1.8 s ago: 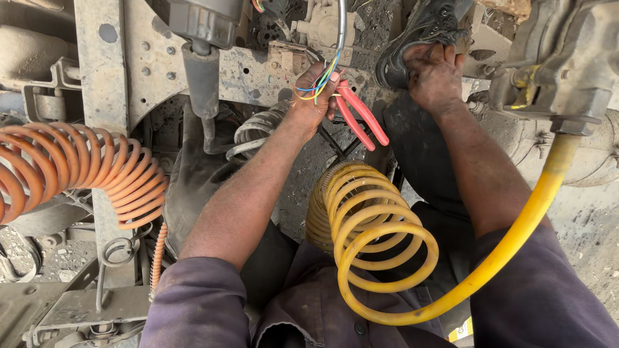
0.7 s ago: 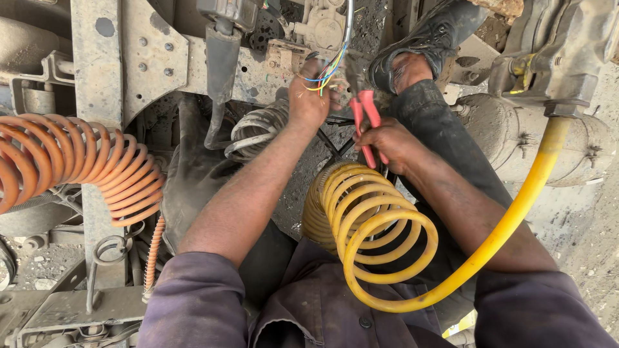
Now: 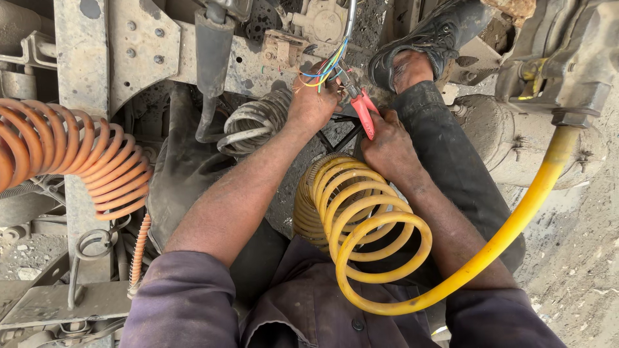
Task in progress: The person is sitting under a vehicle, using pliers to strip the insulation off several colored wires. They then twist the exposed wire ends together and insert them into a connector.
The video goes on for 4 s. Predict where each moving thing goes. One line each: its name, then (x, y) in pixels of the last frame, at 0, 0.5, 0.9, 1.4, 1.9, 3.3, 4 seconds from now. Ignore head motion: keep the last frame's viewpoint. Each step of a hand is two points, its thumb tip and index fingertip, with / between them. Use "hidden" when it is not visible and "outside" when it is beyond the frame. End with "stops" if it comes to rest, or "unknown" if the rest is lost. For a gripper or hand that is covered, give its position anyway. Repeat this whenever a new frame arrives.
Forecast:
red-handled pliers: (361, 103) (356, 102) (350, 101) (353, 102) (371, 102) (364, 89) (363, 97)
grey coiled cable with colored wire ends: (257, 123) (257, 117) (240, 113) (262, 125) (269, 113) (255, 113) (263, 103)
left hand: (338, 80)/(338, 70) (332, 81)/(334, 70) (326, 80)/(321, 75) (355, 83)/(333, 78) (363, 88)/(346, 74) (360, 86)/(343, 75) (356, 76)/(347, 73)
right hand: (373, 140)/(369, 116) (372, 136)/(366, 123) (365, 128)/(356, 122) (364, 140)/(346, 125) (358, 141)/(350, 104) (379, 119)/(366, 113) (346, 136)/(336, 97)

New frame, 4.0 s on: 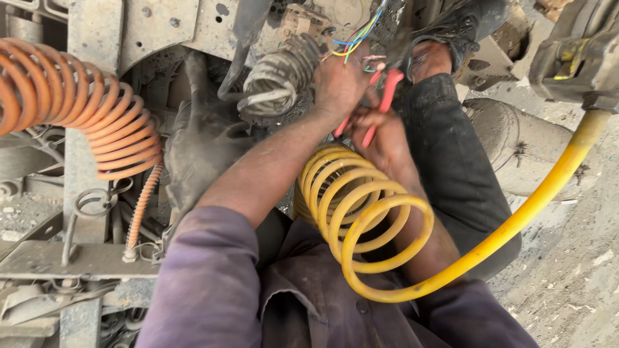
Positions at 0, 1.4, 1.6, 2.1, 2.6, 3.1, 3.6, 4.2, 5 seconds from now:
red-handled pliers: (384, 83) (381, 90) (380, 87) (372, 94) (378, 94) (372, 95) (410, 97) (407, 93) (420, 88)
grey coiled cable with colored wire ends: (280, 80) (271, 90) (272, 94) (261, 86) (277, 110) (274, 87) (284, 91) (298, 78) (287, 93)
left hand: (378, 63)/(368, 60) (364, 65)/(358, 64) (362, 66)/(358, 67) (347, 85)/(347, 70) (381, 80)/(350, 79) (386, 78)/(358, 75) (371, 60)/(368, 59) (378, 70)/(386, 59) (410, 75)/(386, 73)
right hand: (363, 122)/(357, 81) (390, 131)/(385, 110) (391, 123)/(393, 99) (375, 137)/(363, 118) (384, 132)/(373, 121) (369, 147)/(354, 115) (394, 150)/(390, 114) (403, 140)/(398, 111) (431, 135)/(416, 127)

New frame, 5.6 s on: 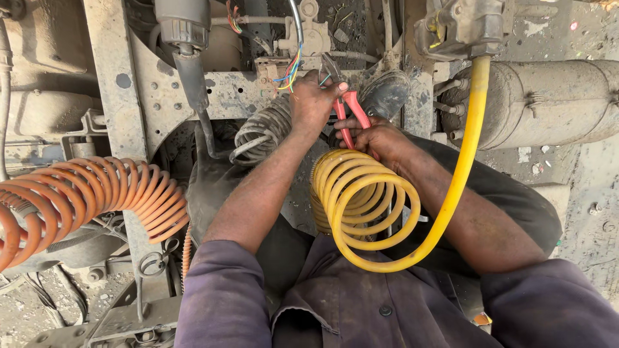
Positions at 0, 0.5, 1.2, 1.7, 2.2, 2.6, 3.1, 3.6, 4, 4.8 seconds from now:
red-handled pliers: (345, 100) (344, 104) (343, 108) (348, 96) (342, 93) (340, 96) (327, 103) (346, 90) (339, 98) (367, 82)
grey coiled cable with colored wire ends: (263, 132) (260, 130) (262, 138) (257, 138) (251, 132) (247, 131) (251, 134) (255, 134) (251, 131) (248, 129)
left hand: (345, 87)/(327, 87) (345, 84)/(329, 86) (343, 95)/(323, 101) (332, 92)/(312, 92) (308, 73)/(318, 72) (316, 82)/(311, 86) (329, 85)/(307, 89) (319, 76)/(310, 81) (314, 74)/(314, 72) (318, 75)/(311, 69)
right hand: (359, 150)/(338, 128) (352, 150)/(333, 127) (356, 146)/(337, 132) (350, 140)/(333, 117) (354, 138)/(339, 112) (363, 126)/(354, 117) (336, 147)/(319, 124) (357, 140)/(341, 108) (359, 137)/(342, 113) (369, 127)/(358, 98)

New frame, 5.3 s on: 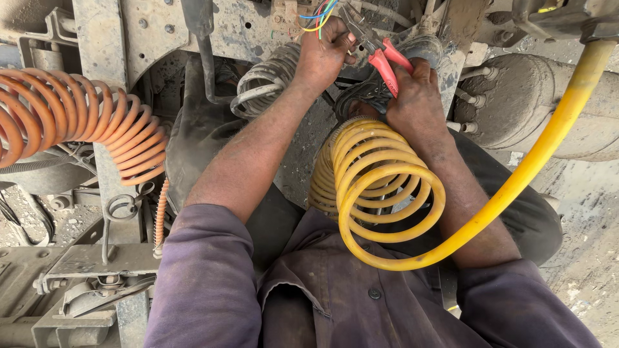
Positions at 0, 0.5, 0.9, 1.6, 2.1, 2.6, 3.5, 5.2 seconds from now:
red-handled pliers: (381, 54) (383, 60) (385, 64) (380, 61) (384, 64) (377, 65) (372, 66) hidden
grey coiled cable with colored wire ends: (267, 83) (264, 85) (261, 92) (271, 76) (267, 87) (263, 76) (268, 78) (317, 92)
left hand: (355, 34)/(355, 35) (356, 34)/(357, 37) (376, 64)/(363, 57) (369, 49)/(353, 51) (358, 37)/(353, 33) (349, 49)/(349, 40) (380, 46)/(356, 43) (367, 46)/(363, 26)
right hand: (402, 96)/(397, 67) (401, 96)/(395, 68) (400, 92)/(386, 83) (372, 117)/(359, 80) (390, 119)/(375, 81) (370, 105)/(387, 95) (373, 121)/(357, 89) outside

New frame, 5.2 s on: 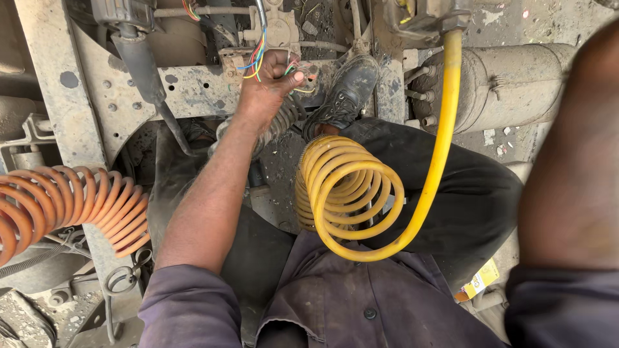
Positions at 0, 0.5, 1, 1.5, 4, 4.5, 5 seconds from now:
grey coiled cable with colored wire ends: (271, 123) (238, 129) (286, 143) (295, 144) (234, 143) (237, 142) (242, 137)
red-handled utility knife: hidden hidden hidden hidden hidden (334, 83) (322, 92)
left hand: (302, 74)/(295, 59) (314, 67)/(304, 59) (326, 84)/(323, 61) (307, 51)/(313, 67) (306, 79)/(313, 77) (312, 86)/(319, 80) (316, 88)/(326, 81)
right hand: (535, 48)/(551, 28) (323, 80)/(313, 74) (309, 103)/(308, 106) (311, 106)/(318, 120) unknown

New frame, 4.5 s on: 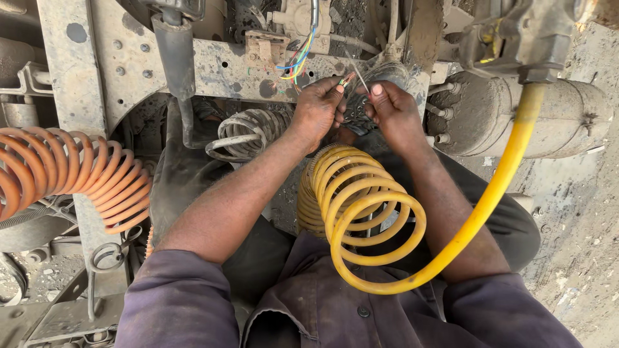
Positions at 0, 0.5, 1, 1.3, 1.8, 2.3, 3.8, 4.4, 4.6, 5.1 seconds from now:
grey coiled cable with colored wire ends: (251, 134) (258, 131) (259, 126) (261, 133) (261, 136) (255, 134) (258, 121) (262, 129) (261, 137) (258, 125)
red-handled utility knife: (368, 91) (354, 97) (390, 71) (397, 66) (399, 62) (387, 68) (380, 68) (401, 67) (407, 60) (381, 65)
left hand: (342, 88)/(350, 82) (346, 92)/(357, 85) (347, 93)/(353, 81) (347, 94)/(352, 82) (342, 89)/(350, 79) (339, 86)/(344, 80) (347, 86)/(343, 88) (352, 91)/(360, 87) (353, 93)/(363, 81) (350, 86)/(357, 70)
right hand: (373, 88)/(363, 93) (359, 103)/(369, 103) (381, 75)/(391, 83) (381, 75)/(390, 81) (384, 72)/(388, 75) (387, 77)/(391, 82) (355, 75)/(368, 79) (399, 60)/(404, 67) (400, 69)/(409, 79) (390, 69)/(397, 72)

